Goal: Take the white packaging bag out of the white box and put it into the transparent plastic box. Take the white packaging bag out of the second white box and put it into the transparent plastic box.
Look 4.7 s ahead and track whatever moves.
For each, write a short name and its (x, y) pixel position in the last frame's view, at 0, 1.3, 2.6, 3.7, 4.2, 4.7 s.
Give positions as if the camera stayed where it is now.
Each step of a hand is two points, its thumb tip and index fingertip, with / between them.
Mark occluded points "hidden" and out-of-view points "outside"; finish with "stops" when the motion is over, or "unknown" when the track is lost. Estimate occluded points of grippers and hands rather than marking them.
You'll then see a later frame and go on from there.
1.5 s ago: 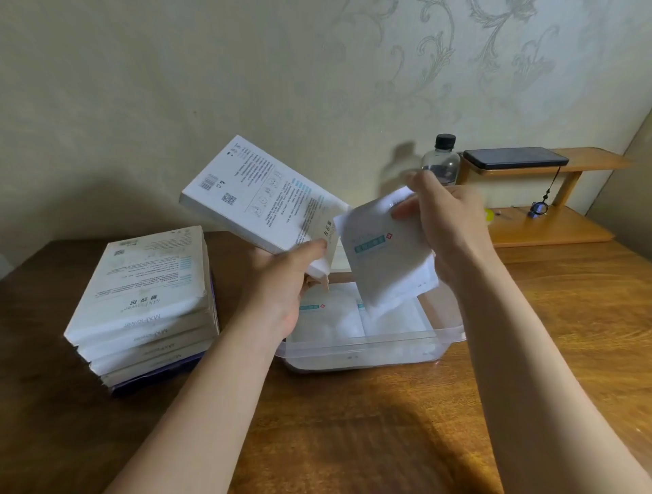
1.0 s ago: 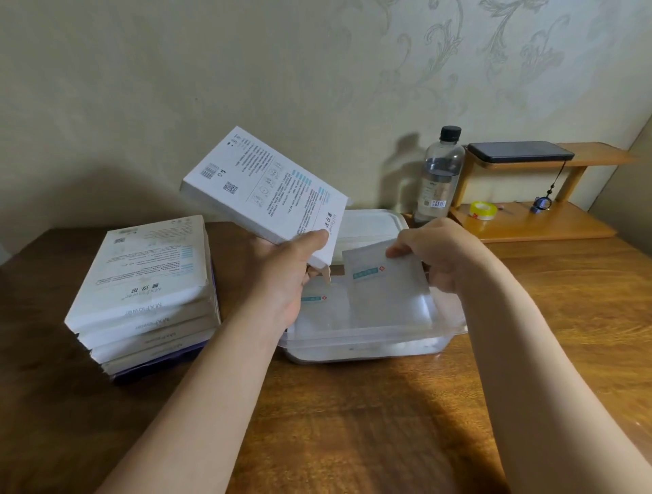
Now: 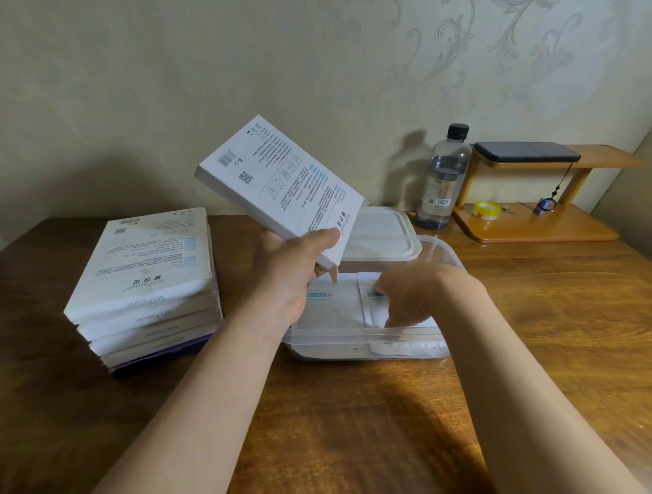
white printed cardboard box: (283, 188) (285, 187) (485, 204) (610, 302) (603, 297) (603, 297)
white packaging bag with teal label: (392, 316) (392, 319) (407, 318) stops
left hand: (336, 233)/(317, 199) (337, 233)/(318, 200) (530, 208)/(537, 210) (590, 307)/(589, 299) (595, 309)/(577, 281) (482, 237)/(486, 220)
right hand: (383, 326)/(378, 303) (372, 340)/(374, 298) (606, 203)/(583, 205) outside outside (532, 234)/(524, 256)

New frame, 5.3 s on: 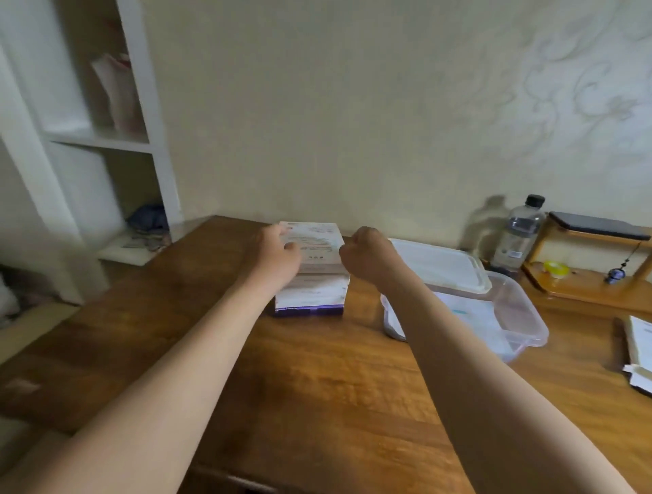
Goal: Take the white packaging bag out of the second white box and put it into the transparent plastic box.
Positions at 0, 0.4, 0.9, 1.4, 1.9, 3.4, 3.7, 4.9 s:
white printed cardboard box: (312, 245) (312, 246) (347, 230) (411, 244) (405, 253) (413, 236) stops
left hand: (297, 242)/(292, 229) (285, 244)/(284, 236) (331, 239)/(328, 232) (420, 252)/(416, 240) (416, 262)/(404, 252) (426, 243)/(421, 231) stops
right hand: (352, 250)/(349, 253) (339, 249)/(339, 242) (387, 232)/(386, 218) (453, 259)/(456, 243) (442, 274)/(445, 260) (454, 258)/(436, 248) (449, 259)/(437, 253) (442, 251)/(438, 251)

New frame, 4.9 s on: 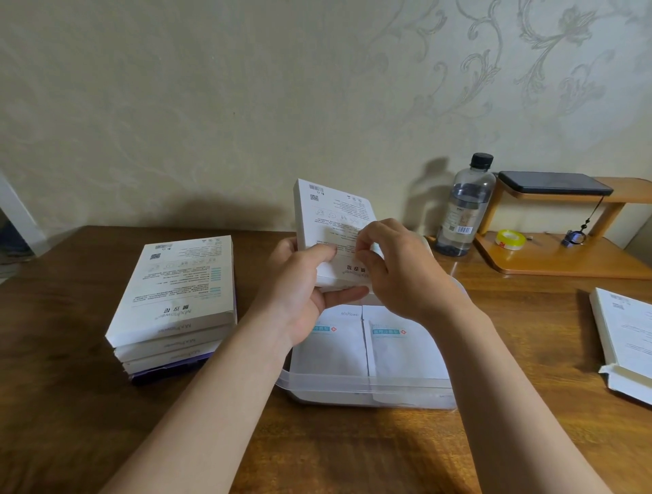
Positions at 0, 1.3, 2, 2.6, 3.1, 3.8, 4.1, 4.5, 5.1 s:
white printed cardboard box: (336, 232) (332, 235) (328, 234) (324, 231) (319, 228) (322, 225) (327, 216) (328, 212) (333, 204)
left hand: (337, 246)/(332, 233) (331, 250)/(339, 231) (327, 247)/(331, 232) (327, 246)/(325, 229) (326, 241)/(315, 226) (323, 239)/(317, 227) (320, 230)/(320, 215) (326, 229)/(322, 214) (334, 228)/(327, 221)
right hand: (363, 250)/(359, 251) (363, 250)/(361, 256) (365, 251)/(361, 260) (366, 260)/(361, 271) (367, 262)/(366, 276) (397, 251)/(399, 251) (386, 259)/(382, 251) (388, 245)/(382, 243) (401, 238)/(393, 224)

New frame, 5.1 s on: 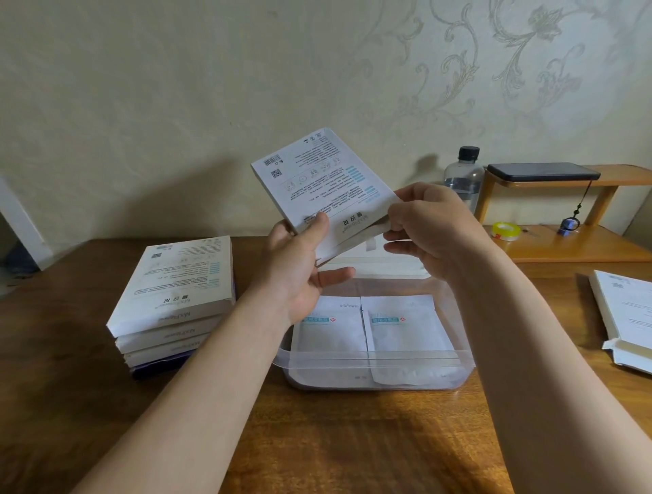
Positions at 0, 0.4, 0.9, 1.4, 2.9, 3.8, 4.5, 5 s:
white printed cardboard box: (325, 191) (324, 197) (326, 202) (329, 206) (330, 218) (303, 209) (299, 209) (301, 198)
left hand: (326, 214)/(320, 210) (324, 219)/(322, 208) (320, 219)/(323, 207) (322, 217)/(328, 212) (331, 224)/(327, 212) (312, 214)/(318, 202) (293, 211)/(312, 207) (318, 213)/(333, 205)
right hand: (392, 221)/(383, 209) (394, 229)/(378, 210) (394, 234)/(378, 206) (378, 209)/(378, 213) (400, 196)/(393, 199) (318, 251)/(325, 258) (304, 248)/(315, 255) (356, 216)/(351, 227)

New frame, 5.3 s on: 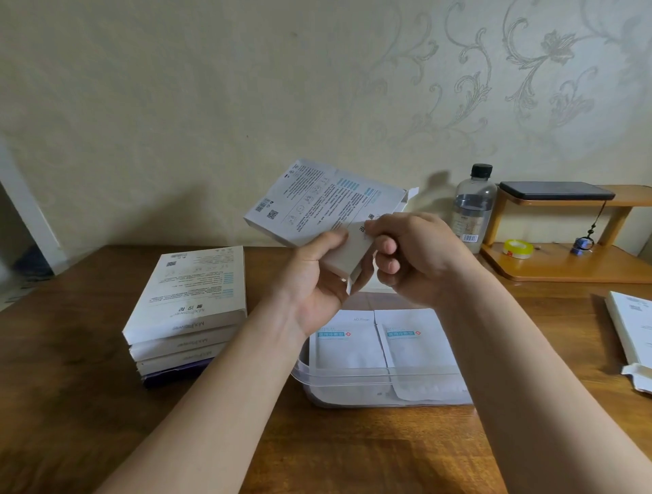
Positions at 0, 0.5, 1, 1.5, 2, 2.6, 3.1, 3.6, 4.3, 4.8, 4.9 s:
white printed cardboard box: (326, 209) (321, 211) (328, 217) (319, 214) (312, 222) (304, 223) (301, 230) (312, 234) (331, 231) (304, 223) (300, 224)
white packaging bag with teal label: hidden (369, 249) (369, 243) (379, 237) (377, 239) (369, 232) (411, 188) (426, 226) (445, 284) (418, 291) (419, 272)
left hand: (351, 231)/(358, 225) (356, 234)/(346, 211) (367, 237)/(355, 217) (360, 241)/(343, 218) (353, 241)/(335, 225) (345, 238)/(324, 220) (349, 240)/(331, 223) (362, 249)/(344, 230) (368, 255)/(349, 227) (354, 246)/(332, 226) (350, 243)/(325, 226)
right hand: (367, 233)/(377, 232) (358, 218)/(378, 233) (358, 213)/(382, 243) (375, 221)/(383, 235) (424, 221)/(401, 187) (390, 227)/(369, 214) (440, 173)/(440, 191) (456, 192)/(454, 203) (476, 206)/(476, 250) (416, 226)/(459, 243) (419, 210)/(458, 229)

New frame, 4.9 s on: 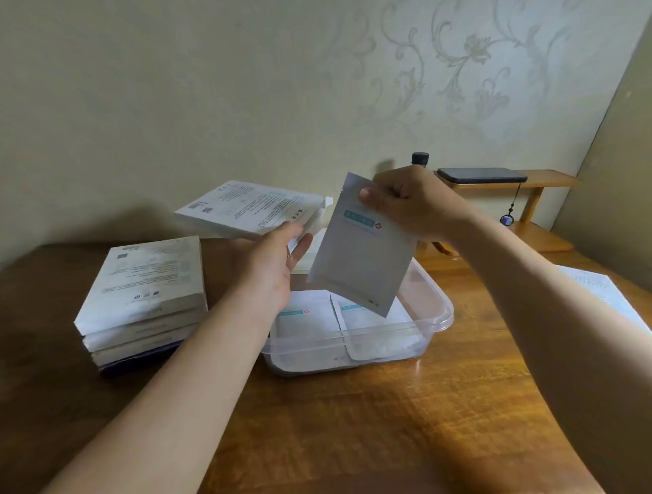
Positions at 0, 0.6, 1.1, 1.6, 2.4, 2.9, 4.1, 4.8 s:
white printed cardboard box: (253, 209) (235, 209) (241, 209) (251, 211) (283, 205) (286, 219) (292, 230) (273, 226)
white packaging bag with teal label: (364, 247) (321, 300) (312, 322) stops
white packaging bag with teal label: hidden hidden hidden hidden hidden hidden (322, 249) (327, 235)
left hand: (302, 225)/(277, 209) (294, 223)/(264, 207) (297, 226)/(267, 205) (304, 228)/(277, 207) (323, 217)/(299, 199) (322, 225)/(301, 208) (328, 245)/(323, 238) (310, 242)/(292, 225)
right hand: (362, 192)/(394, 207) (308, 279)/(322, 269) (328, 326)/(318, 287) (320, 358)/(291, 312) (317, 318)/(316, 291) (347, 222)/(338, 220) (344, 242)/(347, 245) (353, 221)/(358, 224)

